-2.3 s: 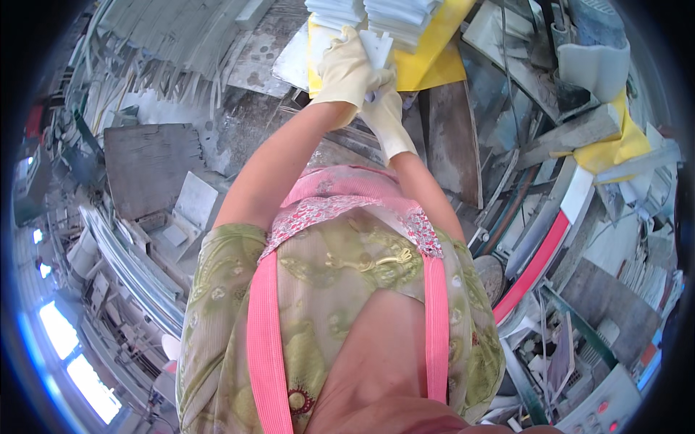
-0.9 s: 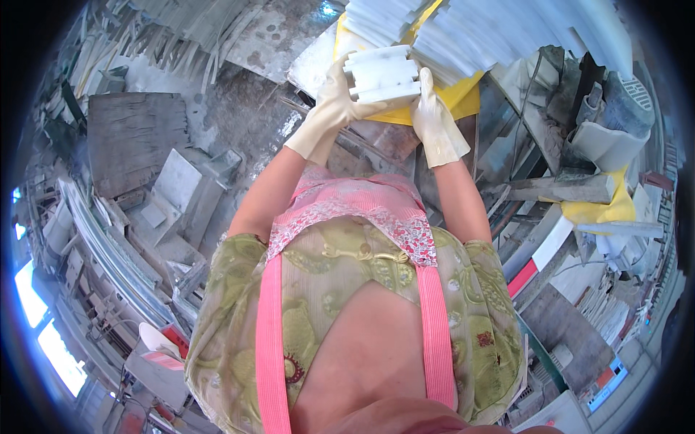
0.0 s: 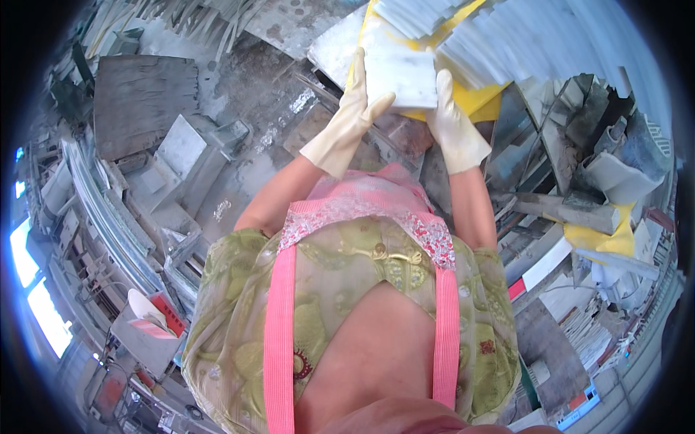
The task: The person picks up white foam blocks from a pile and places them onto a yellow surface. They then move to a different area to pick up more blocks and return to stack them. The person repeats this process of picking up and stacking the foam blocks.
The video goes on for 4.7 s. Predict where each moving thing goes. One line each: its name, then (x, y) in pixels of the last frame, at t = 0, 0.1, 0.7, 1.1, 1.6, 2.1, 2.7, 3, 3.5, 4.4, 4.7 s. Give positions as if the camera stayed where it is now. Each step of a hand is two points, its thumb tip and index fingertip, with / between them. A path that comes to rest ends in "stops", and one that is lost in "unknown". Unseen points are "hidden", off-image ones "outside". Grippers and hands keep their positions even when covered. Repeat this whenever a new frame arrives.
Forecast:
bunch of white square blocks: (399, 76) (399, 84) (408, 82) (416, 83) (315, 38) (186, 42) outside outside outside outside outside
left hand: (395, 97)/(355, 49) (395, 100)/(356, 49) (389, 105)/(386, 25) (392, 103)/(394, 58) (317, 72)/(314, 22) (185, 56)/(172, 41) outside outside outside outside outside
right hand: (443, 69)/(422, 56) (440, 67)/(419, 54) (431, 63)/(407, 49) (439, 72)/(416, 59) (335, 17)/(341, 5) (295, 8)/(301, 5) (294, 36)/(296, 42) (277, 23)/(280, 28) outside (267, 27)/(269, 29) (270, 12)/(274, 15)

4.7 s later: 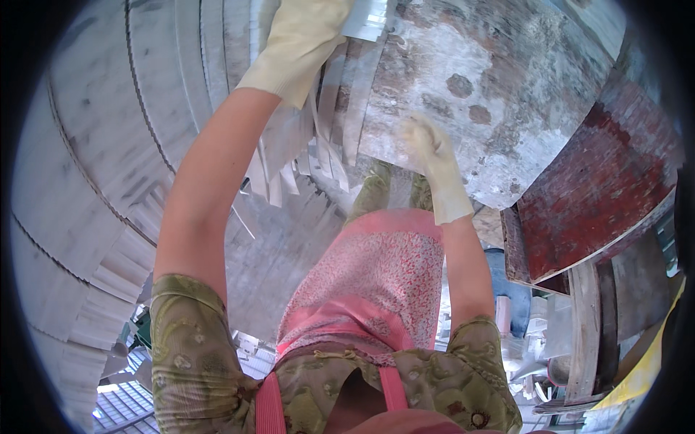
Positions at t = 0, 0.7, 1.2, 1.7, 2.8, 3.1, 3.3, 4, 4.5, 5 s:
bunch of white square blocks: (365, 16) (359, 17) (357, 14) (391, 2) (360, 14) (358, 16) (356, 17) (349, 23) (354, 21) (342, 30)
left hand: (339, 7)/outside (328, 113)/(330, 105) (305, 77)/(321, 58) (328, 89)/(348, 83) (335, 97)/(350, 93) (337, 95)/(353, 94) (336, 94)/(351, 91) (333, 12)/(342, 21) (346, 17)/(351, 21) (326, 135)/(324, 124)
right hand: (413, 125)/(412, 110) (392, 1)/outside outside (331, 48)/(334, 6) outside (322, 29)/outside (335, 34)/outside (362, 55)/(378, 24) (383, 38)/(410, 19) (397, 28)/(409, 23)

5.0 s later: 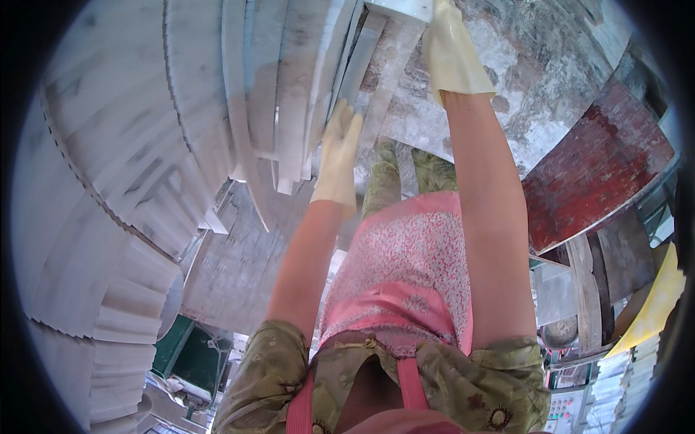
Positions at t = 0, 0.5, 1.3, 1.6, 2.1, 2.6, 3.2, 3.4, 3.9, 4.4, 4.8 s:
bunch of white square blocks: (402, 9) outside stops
left hand: (362, 114)/(346, 103) (356, 122)/(337, 106) (413, 40)/(401, 35) (408, 48)/(398, 36) (349, 140)/(333, 134) (353, 147)/(331, 124) (355, 176)/(362, 169) (380, 185)/(383, 181) (456, 266)/(435, 266) (515, 348)/(518, 338) (540, 371)/(545, 362)
right hand: (444, 16)/(443, 12) (492, 101)/(479, 95) (453, 21)/outside (442, 20)/outside (377, 134)/(375, 136) (362, 131)/(360, 141) (504, 227)/(493, 221) (487, 252)/(481, 247) (454, 279)/(445, 277) (475, 303)/(465, 296) (533, 336)/(533, 328)

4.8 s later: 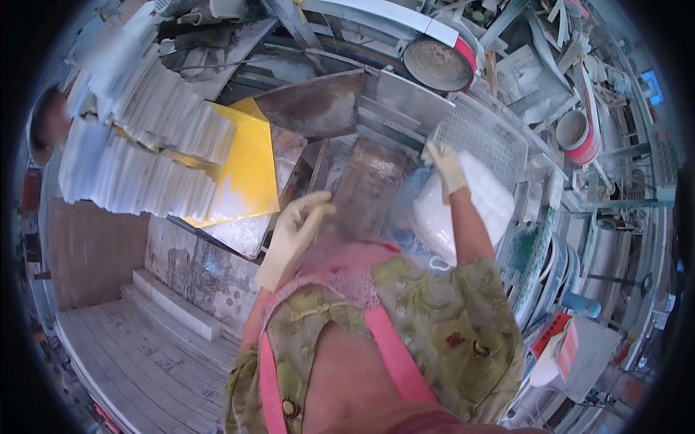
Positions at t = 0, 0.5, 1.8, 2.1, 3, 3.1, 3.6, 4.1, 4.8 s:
white square block: hidden hidden (420, 29) (428, 33) (312, 69) (291, 90) (257, 166) (253, 163) (251, 186)
left hand: (320, 210)/(324, 198) (286, 106)/(275, 99) (308, 51)/(305, 52) (311, 51)/(310, 53) (295, 55)/(305, 61) (272, 87)/(279, 91) (252, 166)/(250, 169) (251, 166)/(248, 170) (246, 187)/(250, 198)
right hand: (426, 143)/(423, 146) (452, 71)/(472, 56) (432, 48)/(431, 25) (433, 50)/(429, 22) (336, 83)/(295, 43) (320, 101)/(270, 65) (285, 177)/(228, 150) (285, 177)/(227, 143) (374, 49)/(366, 42)

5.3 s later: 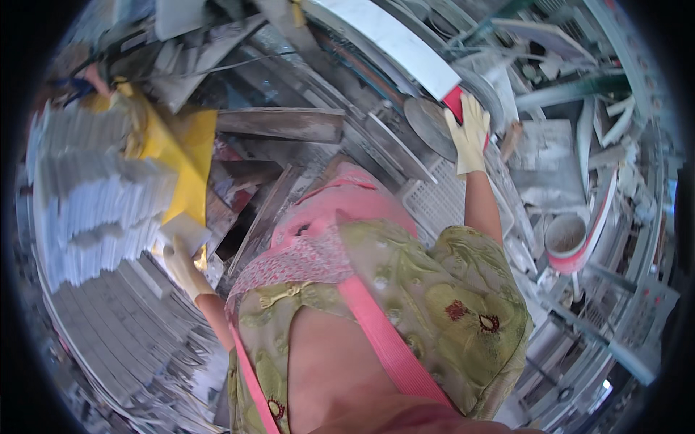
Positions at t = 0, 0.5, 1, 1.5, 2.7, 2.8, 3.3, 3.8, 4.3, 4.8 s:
white square block: (185, 233) (184, 238) (189, 232) (187, 229) (188, 231) (187, 228) (190, 226) (181, 222) (169, 231) (174, 234)
white square block: (437, 78) (437, 78) (437, 78) (446, 87) (424, 66) (420, 64) (421, 56) (175, 206) (160, 237) (171, 230)
left hand: (173, 234)/(179, 237) (171, 239)/(178, 242) (184, 236)/(189, 244) (183, 232)/(187, 240) (183, 235)/(188, 243) (184, 234)/(187, 243) (187, 221)/(186, 227) (173, 223)/(178, 229) (173, 225)/(182, 232) (187, 226)/(183, 246)
right hand: (444, 113)/(465, 96) (430, 102)/(447, 91) (441, 102)/(468, 90) (444, 106)/(458, 104) (431, 90)/(428, 63) (429, 93)/(426, 63) (431, 71)/(438, 57) (199, 174)/(202, 171) (190, 250)/(194, 229) (191, 215)/(189, 214)

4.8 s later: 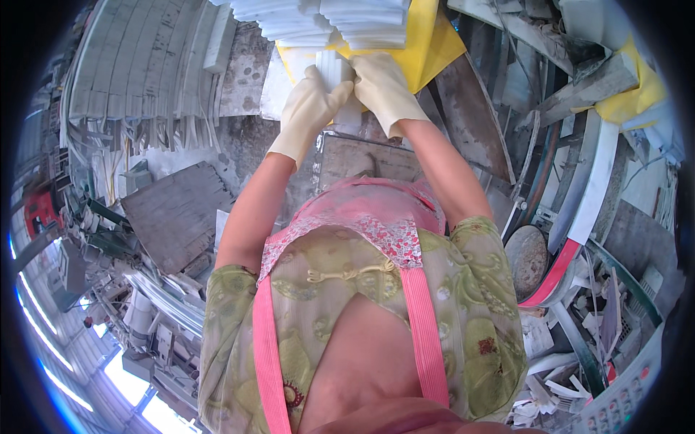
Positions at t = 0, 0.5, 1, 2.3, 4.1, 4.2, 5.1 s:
white square block: (327, 68) (311, 59) (314, 62) (310, 81) (319, 76) (318, 76) (252, 120)
white square block: (341, 71) (320, 63) (325, 60) (341, 75) (354, 68) (353, 68) (283, 109)
left hand: (351, 84)/(315, 84) (337, 70)/(313, 60) (336, 81)/(326, 61) (316, 85)/(332, 87) (323, 89)/(320, 91) (319, 92)/(315, 92) (270, 119)/(272, 105)
right hand: (361, 79)/(357, 74) (336, 74)/(323, 56) (361, 75)/(351, 61) (349, 89)/(360, 53) (356, 98)/(353, 35) (358, 95)/(353, 37) (308, 131)/(249, 74)

